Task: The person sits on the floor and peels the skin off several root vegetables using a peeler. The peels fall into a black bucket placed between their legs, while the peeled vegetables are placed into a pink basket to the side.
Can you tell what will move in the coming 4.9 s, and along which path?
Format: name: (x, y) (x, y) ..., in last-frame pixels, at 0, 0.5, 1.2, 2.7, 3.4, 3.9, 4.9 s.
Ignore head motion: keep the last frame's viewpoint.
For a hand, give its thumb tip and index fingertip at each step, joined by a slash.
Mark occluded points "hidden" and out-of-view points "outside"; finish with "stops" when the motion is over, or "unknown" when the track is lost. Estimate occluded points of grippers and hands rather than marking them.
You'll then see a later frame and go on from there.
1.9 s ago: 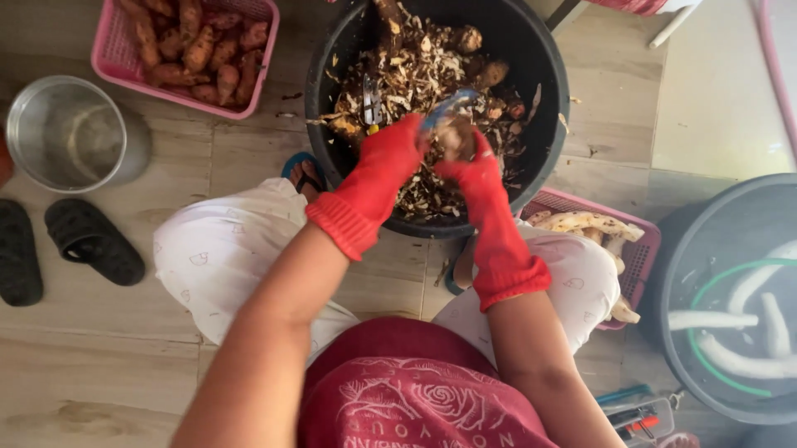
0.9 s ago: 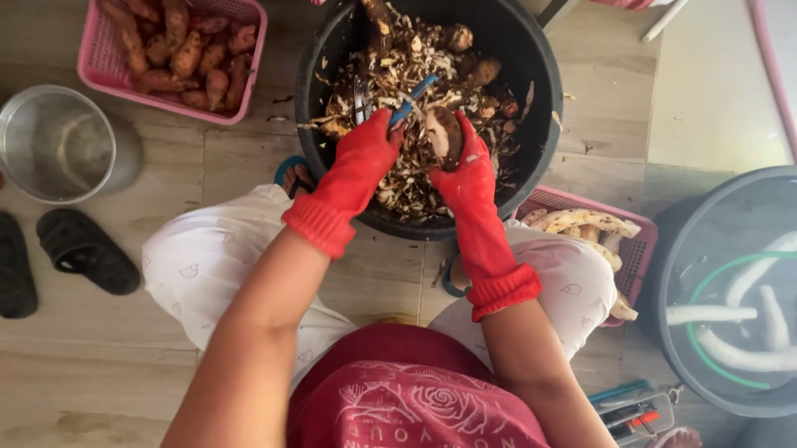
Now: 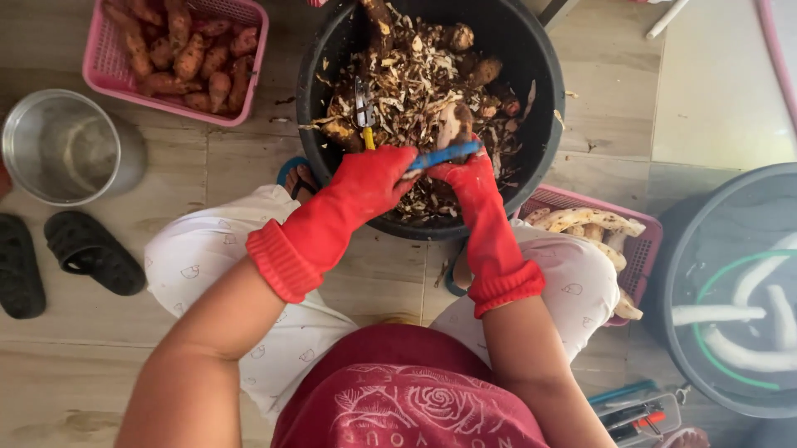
blue peeler: (436, 158) (433, 152) (423, 146) (430, 158) (402, 108) (401, 108) (404, 115)
thick cassava root piece: (455, 137) (446, 138) (444, 147) (440, 139) (428, 148) (427, 151) (430, 145)
left hand: (414, 178)/(412, 158) (415, 172)/(407, 160) (416, 169)/(412, 154) (410, 183)/(406, 170) (401, 137)/(395, 131) (401, 140)/(392, 140) (410, 152)/(402, 138)
right hand: (415, 170)/(437, 142) (417, 180)/(440, 139) (424, 185)/(453, 138) (416, 176)/(436, 146) (416, 185)/(441, 140) (422, 183)/(446, 137) (423, 180)/(446, 132)

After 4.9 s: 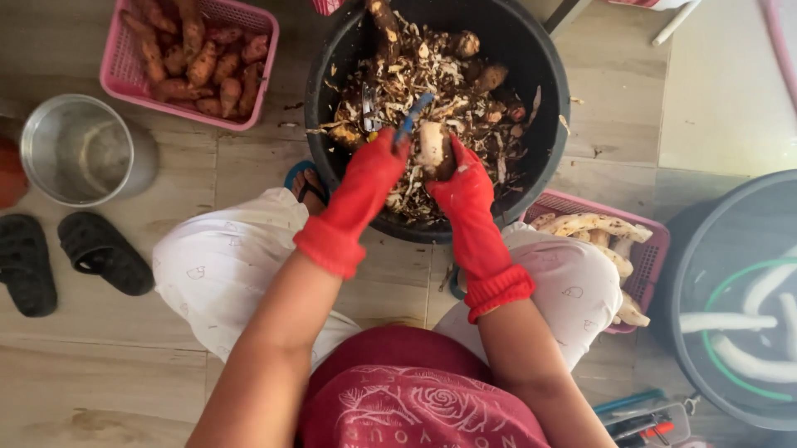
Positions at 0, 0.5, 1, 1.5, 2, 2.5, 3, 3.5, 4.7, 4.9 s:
blue peeler: (410, 121) (421, 123) (428, 158) (433, 153) (431, 155) (421, 110) (410, 104) (439, 143) (446, 161) (419, 113)
thick cassava root piece: (436, 151) (439, 138) (432, 148) (437, 148) (438, 149) (437, 150) (430, 158) (443, 173) (447, 147) (442, 150)
left hand: (415, 156)/(407, 143) (402, 146)/(405, 142) (402, 179)/(402, 167) (404, 187)/(401, 181) (406, 188)/(403, 182) (415, 141)/(411, 138) (401, 158)/(392, 151) (412, 172)/(411, 162) (420, 176)/(414, 177) (406, 153)/(406, 150)
right hand: (428, 185)/(452, 138) (408, 172)/(445, 135) (415, 183)/(441, 145) (413, 181)/(437, 147) (420, 179)/(442, 152) (415, 184)/(434, 149) (412, 192)/(427, 154) (417, 181)/(437, 146) (422, 179)/(454, 139) (415, 185)/(451, 140)

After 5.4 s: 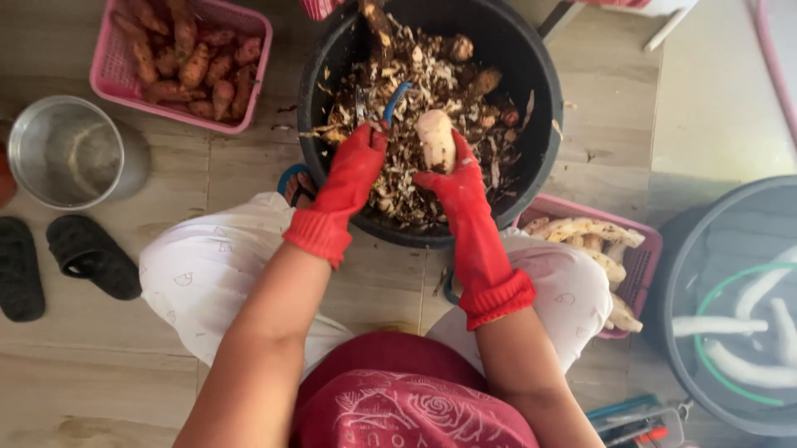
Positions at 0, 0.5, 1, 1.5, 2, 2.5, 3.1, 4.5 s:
blue peeler: (391, 107) (360, 109) (422, 161) (425, 156) (428, 155) (395, 101) (423, 150) (403, 123)
thick cassava root piece: (437, 143) (418, 140) (437, 146) (438, 153) (439, 151) (433, 155) (442, 155) (428, 152)
left hand: (381, 131)/(384, 134) (381, 114)/(383, 124) (408, 177)/(397, 175) (408, 174)/(407, 168) (408, 177)/(409, 156) (391, 127)/(390, 123) (405, 176)/(410, 159) (392, 148)/(394, 146)
right hand: (409, 178)/(448, 133) (423, 154)/(433, 125) (417, 171)/(431, 149) (414, 172)/(444, 139) (416, 174)/(446, 139) (411, 176)/(439, 151) (426, 166)/(433, 157) (410, 170)/(435, 137)

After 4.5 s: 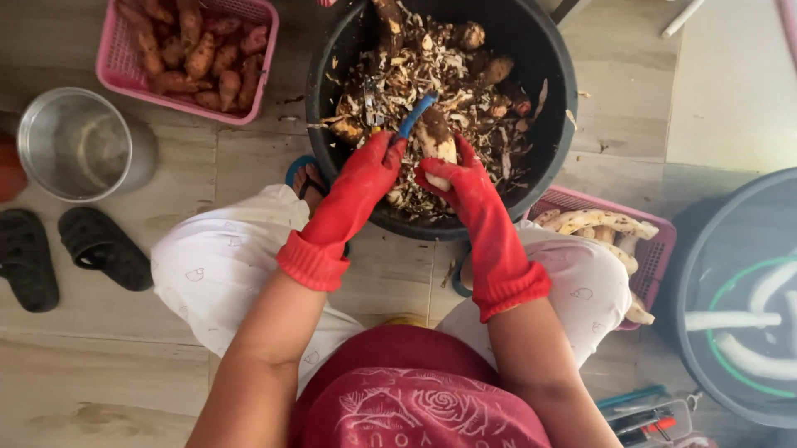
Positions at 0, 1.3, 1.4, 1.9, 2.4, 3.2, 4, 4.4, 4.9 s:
blue peeler: (412, 118) (432, 127) (439, 149) (439, 131) (436, 140) (486, 116) (474, 111) (465, 93) (473, 104)
thick cassava root piece: (437, 148) (444, 146) (447, 143) (450, 147) (446, 149) (497, 96) (486, 101) stops
left hand: (401, 144)/(403, 142) (416, 158)/(410, 129) (430, 162)/(423, 119) (427, 141)/(422, 120) (431, 148)/(422, 117) (464, 129)/(467, 111) (460, 124)/(454, 110) (450, 110)/(449, 108) (457, 119)/(450, 115)
right hand: (419, 167)/(444, 133) (420, 163)/(442, 133) (422, 164)/(443, 135) (422, 186)/(439, 142) (420, 183)/(439, 135) (459, 132)/(478, 87) (452, 140)/(469, 100) (458, 129)/(468, 96) (452, 132)/(465, 96)

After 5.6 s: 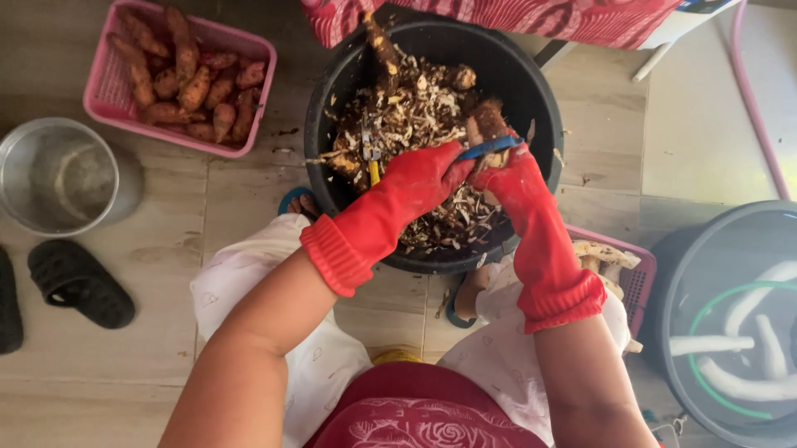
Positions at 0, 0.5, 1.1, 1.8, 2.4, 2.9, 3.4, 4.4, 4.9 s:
blue peeler: (481, 151) (471, 147) (435, 121) (419, 102) (439, 67) (436, 109) (434, 52) (472, 104) (496, 164)
thick cassava root piece: (489, 143) (479, 141) (462, 159) (497, 125) (487, 108) (503, 100) (469, 123) (502, 102) (503, 110)
left hand: (463, 158)/(459, 143) (458, 169)/(450, 156) (436, 137)/(435, 140) (429, 84)/(444, 96) (441, 99)/(432, 79) (463, 123)/(447, 114) (440, 77)/(442, 79) (468, 140)/(458, 144) (480, 179)/(470, 175)
right hand: (463, 180)/(478, 140) (446, 180)/(465, 129) (445, 206)/(463, 148) (524, 99)/(499, 106) (467, 125)/(486, 89) (526, 94)/(507, 72) (491, 105)/(456, 115) (525, 85)/(490, 91) (531, 96)/(497, 89)

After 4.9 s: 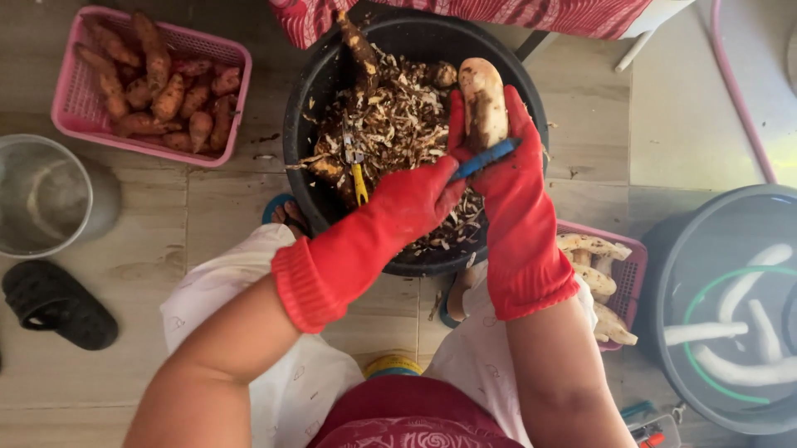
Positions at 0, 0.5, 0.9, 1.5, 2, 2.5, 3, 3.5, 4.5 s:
blue peeler: (478, 162) (447, 81) (469, 159) (476, 161) (464, 113) (449, 81) (446, 105) (474, 162) (443, 130)
left hand: (463, 178)/(452, 174) (439, 110)/(426, 126) (459, 176)/(454, 171) (461, 175)/(451, 168) (451, 137)/(442, 141) (442, 111)/(429, 103) (439, 135)/(437, 140) (457, 178)/(448, 179) (431, 152)/(424, 136)
right hand: (511, 90)/(476, 84) (492, 83)/(459, 95) (508, 87)/(468, 87) (506, 82)/(461, 78) (494, 79)/(462, 88) (497, 82)/(467, 93) (493, 83)/(449, 91) (500, 90)/(471, 97) (503, 90)/(471, 99)

